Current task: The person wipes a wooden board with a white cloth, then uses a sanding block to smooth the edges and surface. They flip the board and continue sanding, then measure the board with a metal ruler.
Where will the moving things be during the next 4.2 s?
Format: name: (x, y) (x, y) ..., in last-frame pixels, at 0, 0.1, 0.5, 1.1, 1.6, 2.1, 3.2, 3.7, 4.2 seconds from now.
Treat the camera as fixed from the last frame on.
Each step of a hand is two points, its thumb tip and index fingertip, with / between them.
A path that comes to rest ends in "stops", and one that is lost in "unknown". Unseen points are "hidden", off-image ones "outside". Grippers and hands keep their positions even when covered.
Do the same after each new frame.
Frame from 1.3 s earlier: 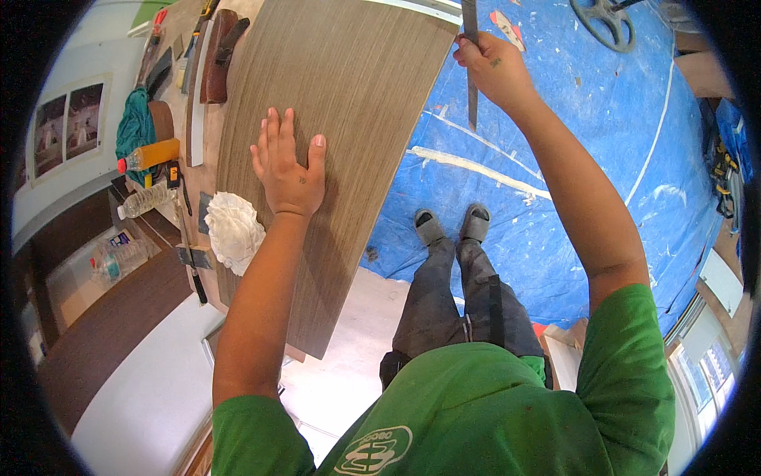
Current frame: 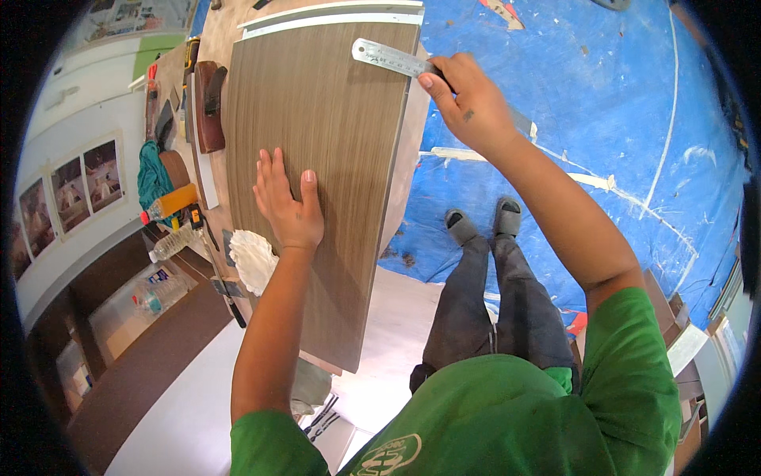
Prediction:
metal ruler: (442, 76) (438, 83) (435, 76) (431, 76) (424, 109) (425, 86) (425, 64) (428, 46) (424, 62)
right hand: (420, 82)/(429, 69) (413, 92)/(426, 76) (408, 87)/(423, 67) (404, 86)/(420, 67) (402, 117)/(415, 95) (405, 91)/(419, 76) (406, 73)/(418, 63) (409, 55)/(419, 45) (405, 71)/(416, 58)

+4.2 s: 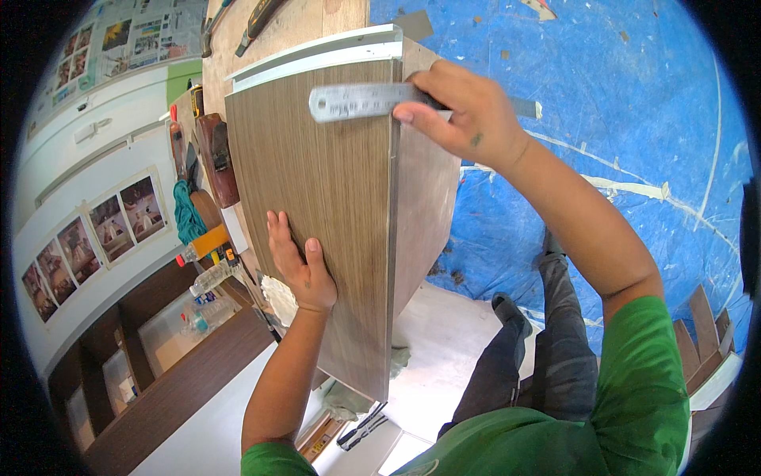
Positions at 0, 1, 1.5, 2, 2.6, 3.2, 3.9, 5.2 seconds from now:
metal ruler: (422, 98) (419, 103) (426, 95) (427, 42) (441, 38) (429, 60) (451, 72) (422, 66)
right hand: (397, 116)/(414, 90) (396, 114)/(415, 91) (396, 112)/(413, 89) (408, 55)/(415, 54) (398, 42)/(397, 51) (385, 72)/(416, 88) (428, 81)/(429, 90) (418, 89)/(414, 76)

